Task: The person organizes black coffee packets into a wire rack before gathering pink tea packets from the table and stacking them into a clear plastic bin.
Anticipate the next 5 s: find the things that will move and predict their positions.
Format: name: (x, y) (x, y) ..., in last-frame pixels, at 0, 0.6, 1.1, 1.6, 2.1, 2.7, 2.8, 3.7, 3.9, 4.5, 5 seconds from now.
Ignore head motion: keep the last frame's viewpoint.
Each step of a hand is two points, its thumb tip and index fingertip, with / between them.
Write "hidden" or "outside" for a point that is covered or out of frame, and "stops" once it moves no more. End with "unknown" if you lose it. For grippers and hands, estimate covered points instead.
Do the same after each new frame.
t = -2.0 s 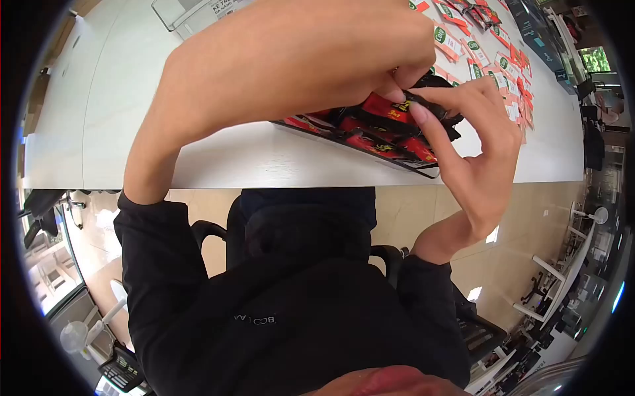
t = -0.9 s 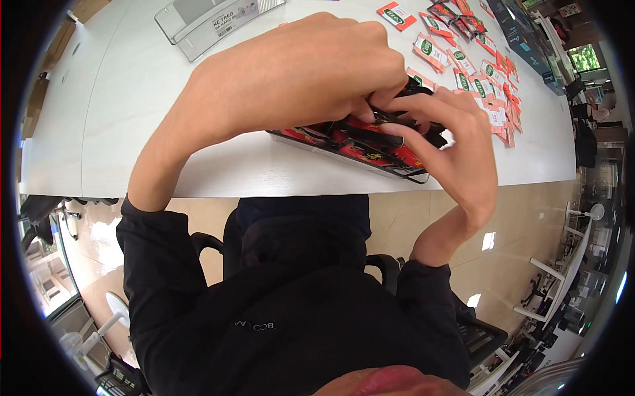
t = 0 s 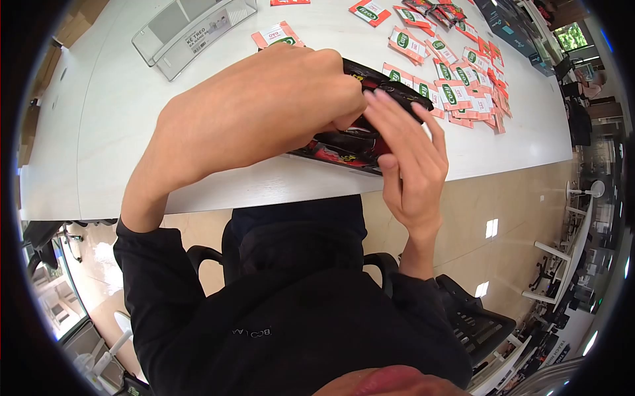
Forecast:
clear bin of black coffee packets: (342, 134) (342, 134) (318, 92) (309, 83) (305, 80) (283, 90) stops
black and red coffee packet: (369, 117) (397, 121) hidden hidden hidden hidden hidden hidden hidden hidden hidden
black and red coffee packet: (418, 5) (418, 5) (418, 5) (418, 5) (422, 22) outside outside (206, 39) (208, 27) (216, 26) (235, 30)
left hand: (315, 119)/(312, 115) (329, 111)/(341, 83) (236, 95)/(261, 39) (225, 82)/(259, 48) (188, 56)/(259, 51) (194, 39)/(251, 43) (197, 38)/(252, 44) (189, 45)/(187, 31) (192, 41)/(184, 29) (195, 42)/(192, 34) (218, 53)/(223, 48)
right hand: (369, 147)/(370, 106) (375, 178)/(447, 109) (368, 142)/(408, 63) (411, 18)/(413, 15) (411, 27)/(411, 23) (433, 3)/outside (430, 2)/outside (223, 62)/(176, 42) (217, 13)/outside (237, 24)/outside (242, 28)/(245, 12)

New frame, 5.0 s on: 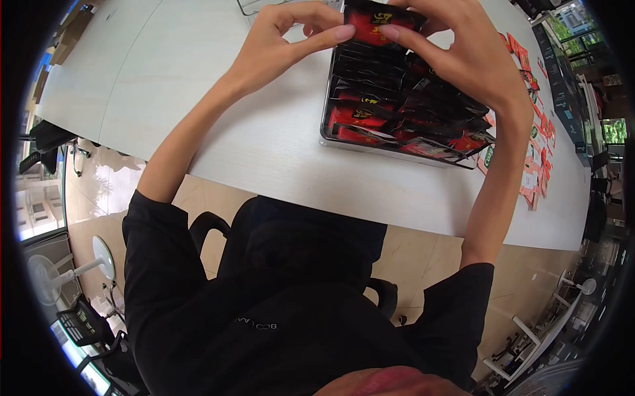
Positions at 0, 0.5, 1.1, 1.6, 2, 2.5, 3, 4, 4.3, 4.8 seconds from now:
black and red coffee packet: (379, 27) (383, 37) (380, 42) (392, 55) (377, 55) (363, 55) (369, 56) stops
black and red coffee packet: (529, 81) (529, 81) (529, 81) (529, 81) (529, 81) (529, 81) (529, 81) (531, 82) (531, 82) (519, 92)
left hand: (334, 36)/(337, 33) (344, 36)/(348, 28) (341, 42)/(339, 36) (348, 51)/(344, 45) (348, 50)/(344, 44) (354, 108)/(356, 43) (356, 121)/(347, 38) (326, 49)/(333, 36) (306, 18)/(332, 36) (317, 19)/(334, 35)
right hand: (389, 29)/(393, 14) (391, 46)/(393, 22) (378, 42)/(369, 27) (374, 68)/(388, 41) (355, 98)/(379, 47) (347, 113)/(366, 33) (367, 138)/(388, 28) (506, 22)/(505, 19) (526, 73)/(530, 70) (514, 95)/(532, 98)

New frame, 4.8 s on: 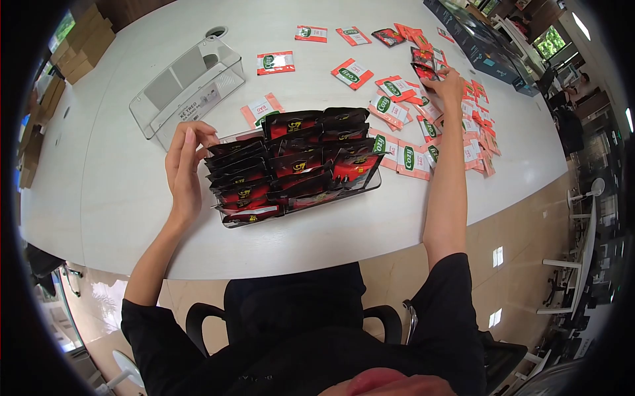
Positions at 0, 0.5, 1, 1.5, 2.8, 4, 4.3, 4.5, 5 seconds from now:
black and red coffee packet: (427, 73) (389, 61) (237, 142) (256, 195) (345, 171) hidden hidden hidden hidden
black and red coffee packet: (422, 56) (422, 56) (422, 56) (422, 56) (422, 56) (422, 56) (422, 56) (402, 51) (394, 70)
left hand: (187, 129)/(210, 132) (197, 128)/(214, 130) (204, 197)/(193, 149) (229, 202)/(215, 195) (248, 205)/(254, 202) (242, 218)/(230, 194) (192, 140)/(207, 131) (187, 128)/(210, 128) (204, 127)/(215, 135)
right hand: (422, 79)/(441, 71) (389, 60)/(392, 53) (245, 146)/(249, 122) (267, 191)/(250, 181) (364, 165)/(369, 141) (423, 62)/(417, 54) (389, 75)/(390, 70) (391, 67)/(393, 63) (387, 74)/(402, 63)

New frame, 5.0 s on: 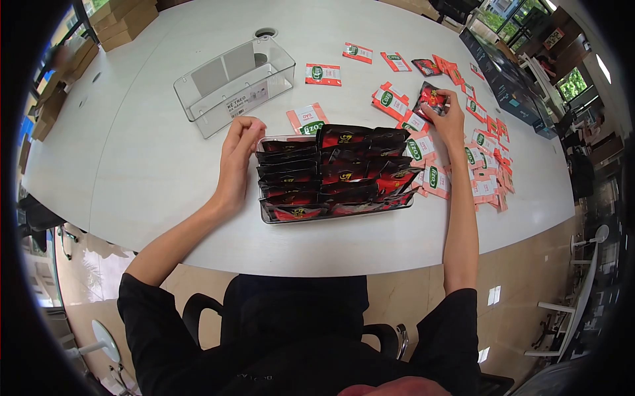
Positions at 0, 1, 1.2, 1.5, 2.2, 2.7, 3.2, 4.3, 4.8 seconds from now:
black and red coffee packet: (432, 101) (429, 190) (437, 186) (461, 194) (429, 200) (417, 201) (418, 196) (408, 214) (398, 224)
left hand: (253, 122)/(261, 132) (317, 177)/(317, 155) (407, 187)/(415, 160) (425, 185)/(428, 175) (393, 184)/(394, 180) (383, 186)/(384, 185) (395, 189)/(395, 181) (348, 202)/(364, 191) (345, 211)/(368, 200)
right hand: (423, 104)/(438, 95) (419, 182)/(430, 180) (422, 179)/(434, 170) (435, 195)/(455, 176) (430, 194)/(426, 186) (424, 193)/(421, 188) (412, 201)/(412, 185) (395, 218)/(402, 194) (386, 222)/(386, 203)

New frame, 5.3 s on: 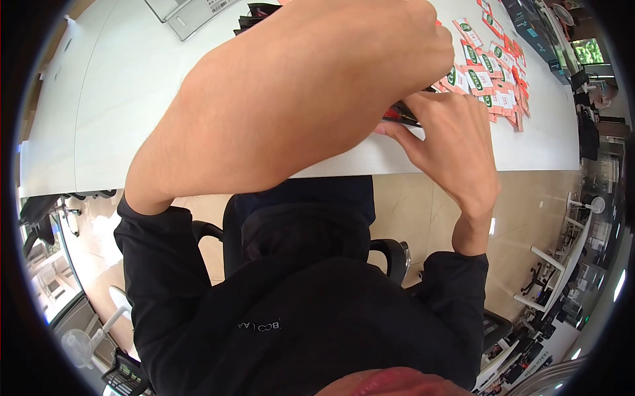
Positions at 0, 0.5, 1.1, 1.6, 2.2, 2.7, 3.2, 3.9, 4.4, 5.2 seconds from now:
clear bin of black coffee packets: (322, 57) (322, 57) (322, 57) (322, 57) (334, 64) (333, 70) (334, 71) (332, 70) (326, 72) (333, 82)
black and red coffee packet: (399, 113) (402, 114) (402, 94) (398, 88) (400, 95) hidden hidden hidden hidden hidden
black and red coffee packet: outside outside outside outside outside outside outside (440, 5) (455, 10) outside
left hand: (366, 84)/(411, 68) (358, 68)/(420, 48) (378, 11)/outside outside outside outside/(289, 18) outside/(294, 17) outside/(296, 17) (225, 5)/(265, 24) (233, 25)/(225, 2)
right hand: (382, 130)/(397, 101) (396, 127)/(398, 102) (416, 81)/(402, 59) (410, 69)/(411, 63) (433, 2)/outside outside outside (435, 7)/(457, 1) (449, 15)/(472, 6) outside

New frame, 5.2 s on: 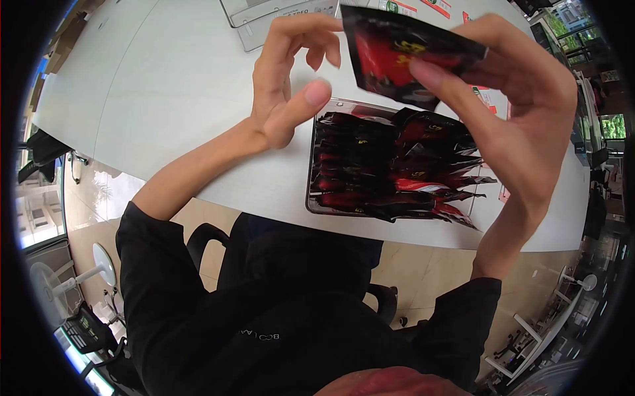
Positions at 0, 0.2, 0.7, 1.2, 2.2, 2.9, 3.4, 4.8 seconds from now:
black and red coffee packet: (402, 57) (380, 51) (377, 68) (383, 93) (428, 72) (396, 231) (379, 237) (357, 213)
left hand: (330, 80)/(323, 42) (318, 47)/(321, 30) (311, 52)/(313, 43) (327, 69)/(323, 70) (275, 71)/(293, 58) (309, 18)/(330, 45) (339, 223)/(329, 205) (336, 199)/(321, 192)
right hand: (443, 65)/(459, 36) (397, 57)/(407, 43) (399, 59)/(409, 43) (401, 92)/(399, 70) (440, 96)/(443, 71) (449, 247)/(457, 239) (408, 227)/(407, 235) (386, 189)/(369, 183)

